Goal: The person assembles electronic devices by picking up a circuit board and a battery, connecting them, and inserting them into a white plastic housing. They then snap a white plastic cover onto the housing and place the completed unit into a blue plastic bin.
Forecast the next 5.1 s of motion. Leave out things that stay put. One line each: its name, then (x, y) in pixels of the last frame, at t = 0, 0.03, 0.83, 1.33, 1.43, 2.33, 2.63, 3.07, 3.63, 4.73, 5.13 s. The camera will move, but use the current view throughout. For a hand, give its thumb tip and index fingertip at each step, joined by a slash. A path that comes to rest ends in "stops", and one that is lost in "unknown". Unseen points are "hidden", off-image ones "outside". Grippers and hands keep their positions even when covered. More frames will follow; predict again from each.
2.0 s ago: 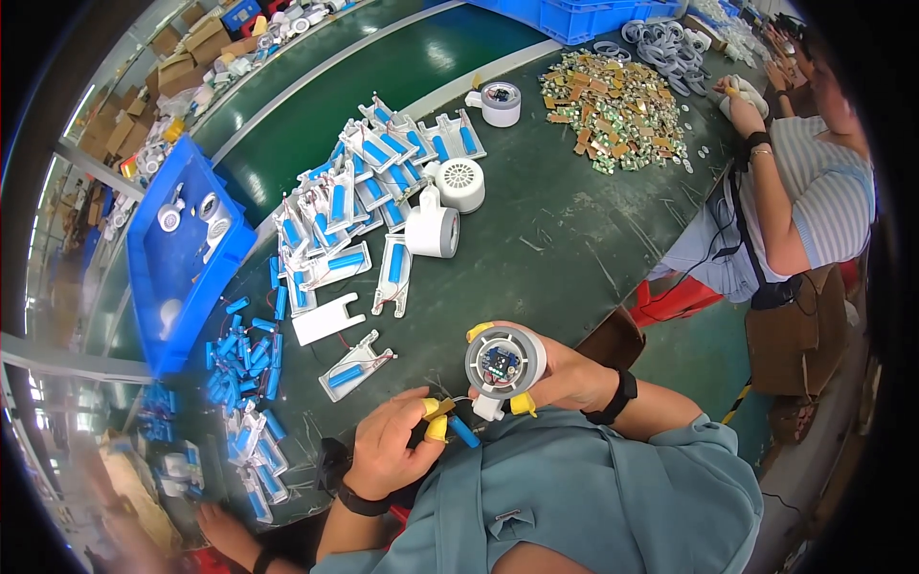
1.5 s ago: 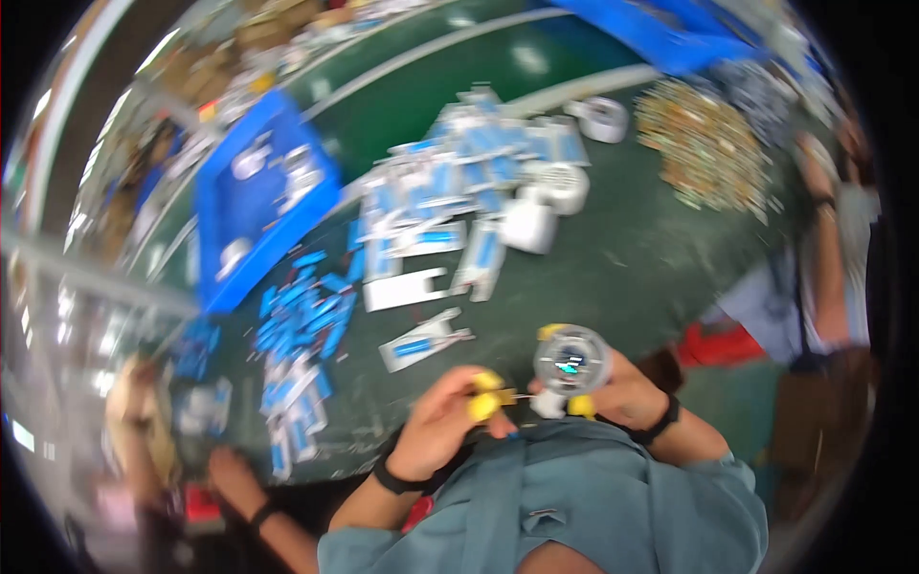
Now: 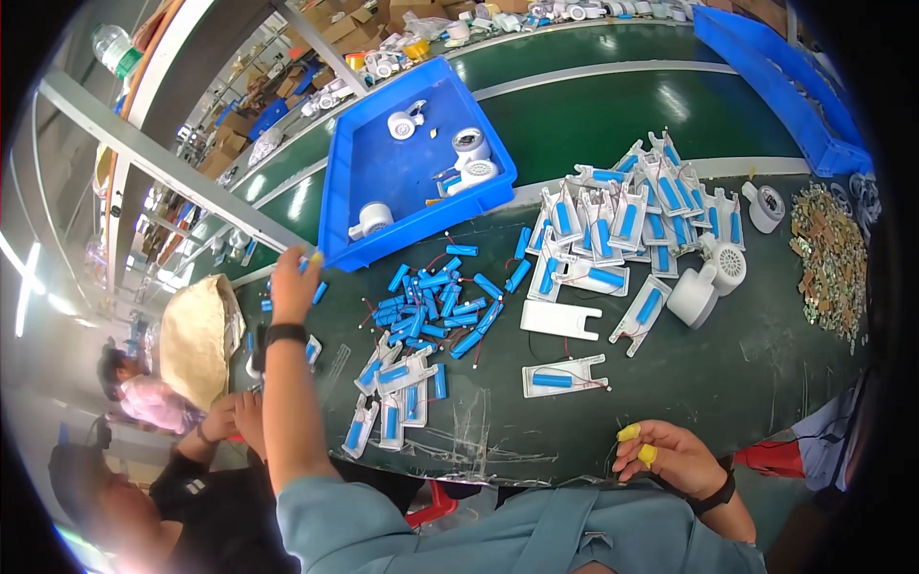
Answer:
white fan head with wired blue battery: (375, 218) (375, 218) (315, 188) (678, 405) (683, 401) (653, 476) (642, 476) (635, 484) (679, 431) (682, 413) (676, 420)
left hand: (315, 258)/(301, 250) (330, 248)/(315, 236) (315, 189)/(299, 177) (658, 449)/(721, 367) (649, 398)/(695, 309) (409, 171)/(396, 137) (400, 171)/(388, 144) (590, 389)/(640, 330) (598, 469)/(620, 456) (434, 202)/(429, 165) (394, 170)/(393, 145)
right hand: (643, 454)/(624, 436) (644, 454)/(626, 437) (642, 449)/(619, 429) (670, 467)/(652, 386) (681, 464)/(654, 395) (672, 504)/(634, 436) (666, 523)/(621, 442) (662, 541)/(620, 459) (686, 494)/(657, 419) (717, 448)/(670, 389) (701, 441)/(663, 392)

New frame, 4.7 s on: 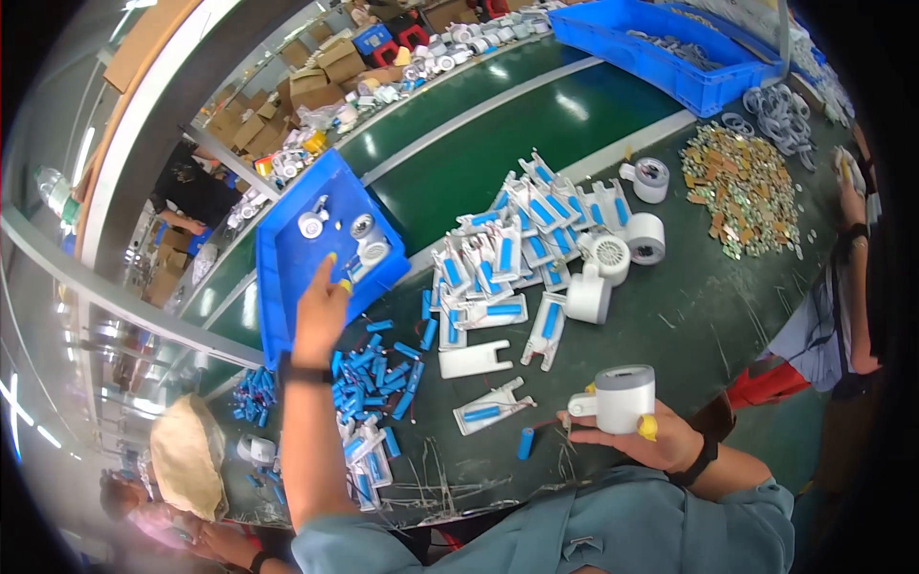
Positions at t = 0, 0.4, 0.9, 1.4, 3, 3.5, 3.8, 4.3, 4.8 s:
white fan head with wired blue battery: (625, 399) (623, 399) (623, 403) (606, 404) (588, 447) (587, 451) (597, 454) (444, 498) (267, 453)
left hand: (344, 292)/(334, 262) (315, 269)/(309, 245) (401, 287)/(402, 267) (539, 446)/(535, 405) (521, 444)/(528, 417) (520, 447)/(527, 419) (519, 458)/(537, 436) (394, 491)/(412, 477) (230, 427)/(227, 422)
right hand: (647, 422)/(589, 386) (636, 419)/(591, 389) (629, 422)/(585, 390) (626, 429)/(570, 390) (592, 494)/(567, 422) (592, 497)/(567, 423) (601, 498)/(571, 427) (600, 498)/(562, 451) (589, 491)/(561, 452)

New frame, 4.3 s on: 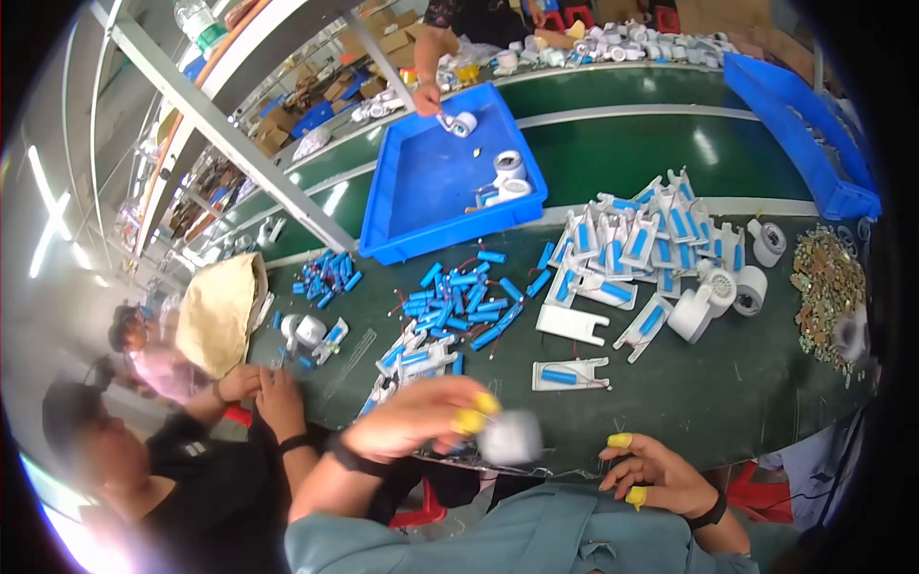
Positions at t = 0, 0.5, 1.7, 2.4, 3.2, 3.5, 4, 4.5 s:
white fan head with wired blue battery: (508, 436) (315, 329) stops
white fan head with battery holder: (464, 125) (464, 125) (464, 125) (464, 125) (464, 125) (464, 125) (447, 93) (420, 99)
left hand: (470, 408)/(487, 402) (291, 291)/(289, 285) (483, 246)/(477, 217) (493, 227)/(480, 202) (468, 165)/(442, 160) (474, 158)/(446, 153) (435, 97)/(440, 106) (417, 93)/(422, 94)
right hand: (629, 500)/(618, 441) (622, 489)/(616, 442) (616, 445)/(616, 421) (615, 444)/(614, 423) (614, 448)/(615, 425) (613, 449)/(614, 426) (606, 453)/(609, 429) (594, 450)/(601, 431)

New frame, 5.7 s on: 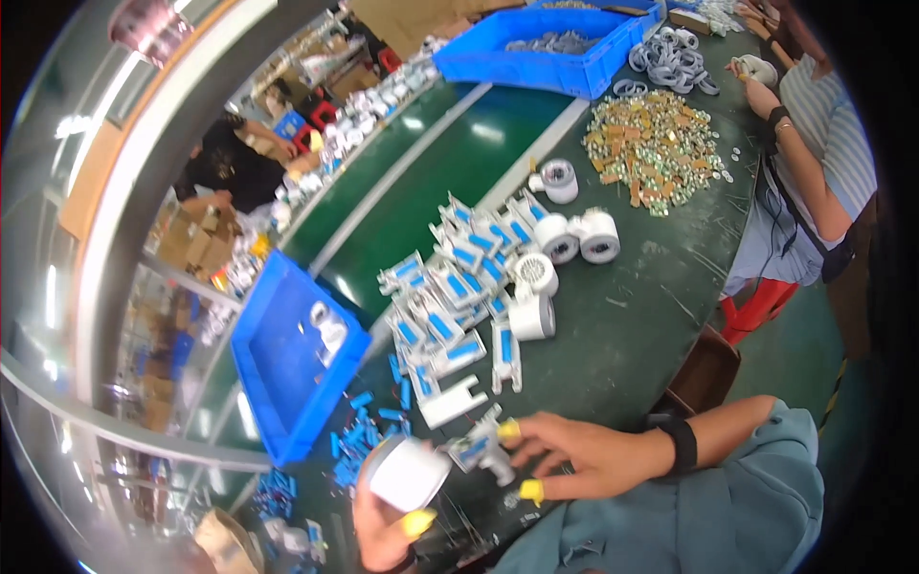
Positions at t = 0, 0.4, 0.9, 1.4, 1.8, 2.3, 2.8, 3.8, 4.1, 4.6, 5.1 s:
white fan head with battery holder: (406, 475) (560, 418) (581, 418) (585, 412) (581, 421) (578, 418) (337, 511) (282, 503) stops
white fan head with grey rim and battery holder: (322, 316) (322, 316) (322, 316) (322, 316) (322, 316) (322, 316) (322, 316) (322, 316) (313, 327) (374, 393) (586, 416)
left hand: (428, 512)/(390, 438) (552, 466)/(510, 399) (533, 449)/(537, 408) (529, 452)/(522, 416) (517, 453)/(513, 425) (514, 474)/(507, 441) (294, 521)/(288, 508) (318, 357)/(313, 347) (281, 340)/(283, 335) (309, 405)/(315, 389) (533, 470)/(526, 441)
right hand: (539, 490)/(510, 434) (568, 461)/(544, 390) (593, 458)/(561, 389) (599, 448)/(568, 386) (597, 461)/(561, 394) (588, 455)/(553, 393) (590, 459)/(561, 439) (590, 438)/(563, 441) (589, 440)/(563, 444) (566, 442)/(541, 436) (580, 445)/(578, 388)

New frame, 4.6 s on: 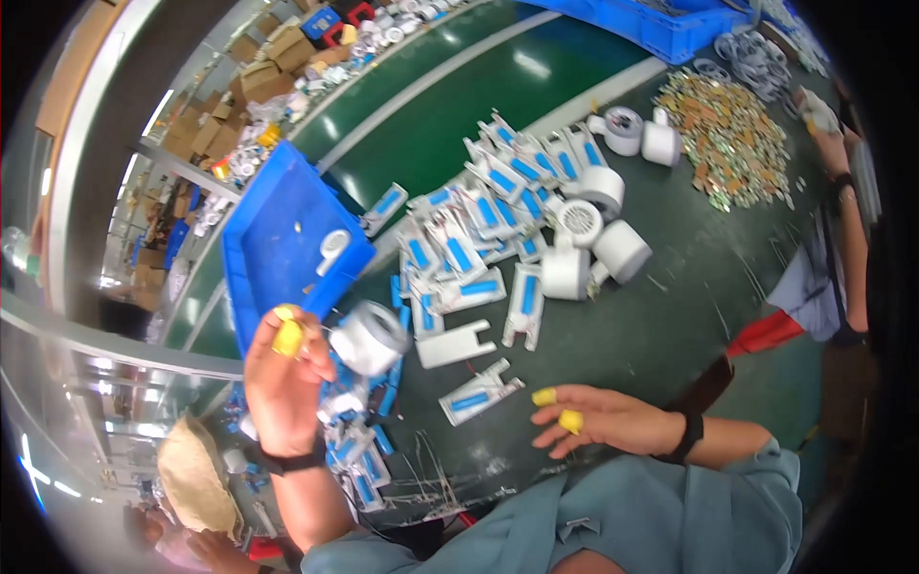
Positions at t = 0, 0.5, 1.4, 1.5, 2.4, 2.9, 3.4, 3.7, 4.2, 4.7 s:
white fan head with grey rim and battery holder: (369, 339) (593, 395) (588, 387) (588, 388) (567, 416) (274, 460) (259, 460) stops
white fan head with grille and battery holder: (335, 244) (335, 244) (335, 244) (335, 244) (335, 244) (335, 244) (335, 244) (341, 242) (248, 279) (583, 403)
left hand: (289, 336)/(299, 316) (524, 441)/(524, 409) (519, 430)/(517, 413) (520, 430)/(517, 413) (510, 467)/(506, 434) (261, 470)/(253, 460) (312, 282)/(301, 269) (331, 259)/(334, 261) (230, 315)/(241, 291) (534, 422)/(538, 383)
right hand: (567, 421)/(539, 404) (579, 426)/(589, 361) (569, 421)/(598, 351) (568, 421)/(597, 351) (586, 435)/(576, 381) (584, 441)/(567, 419) (583, 427)/(566, 411) (584, 422)/(564, 410) (580, 431)/(561, 412) (582, 433)/(559, 376)

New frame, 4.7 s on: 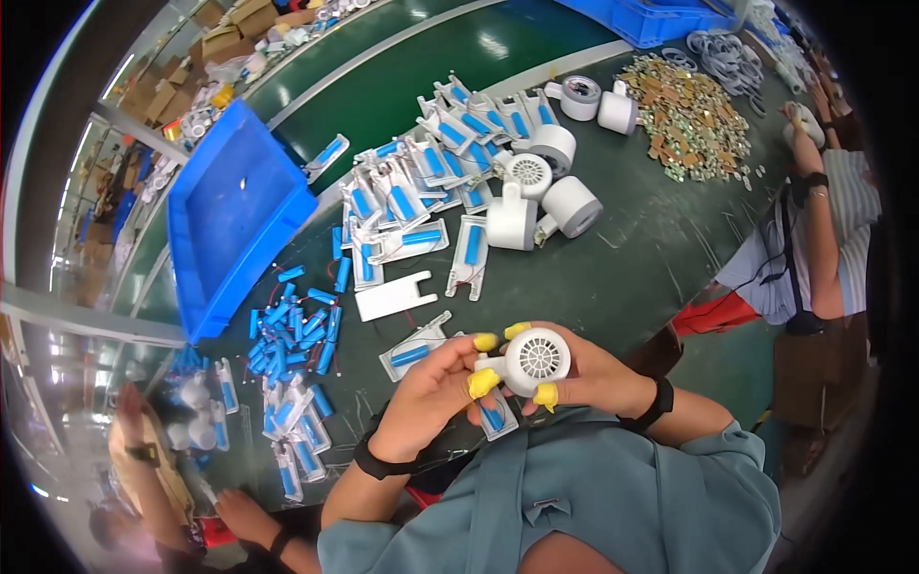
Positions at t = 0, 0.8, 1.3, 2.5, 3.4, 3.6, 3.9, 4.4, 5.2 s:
white fan head with grille and battery holder: (537, 360) (549, 343) (546, 344) (541, 348) (533, 349) (535, 353) (364, 427) (209, 423) hidden
left hand: (485, 380)/(488, 340) (460, 381)/(453, 357) (460, 381)/(457, 360) (454, 377)/(445, 351) (464, 380)/(449, 355) (469, 401)/(457, 369) (312, 432)/(299, 412) (189, 426)/(174, 421) (331, 160)/(321, 144)
right hand: (538, 391)/(510, 333) (541, 378)/(529, 314) (536, 380)/(528, 316) (538, 392)/(529, 314) (545, 329)/(513, 356) (547, 335)/(514, 361) (536, 366)/(509, 377) (545, 375)/(522, 365) (534, 373)/(501, 375)

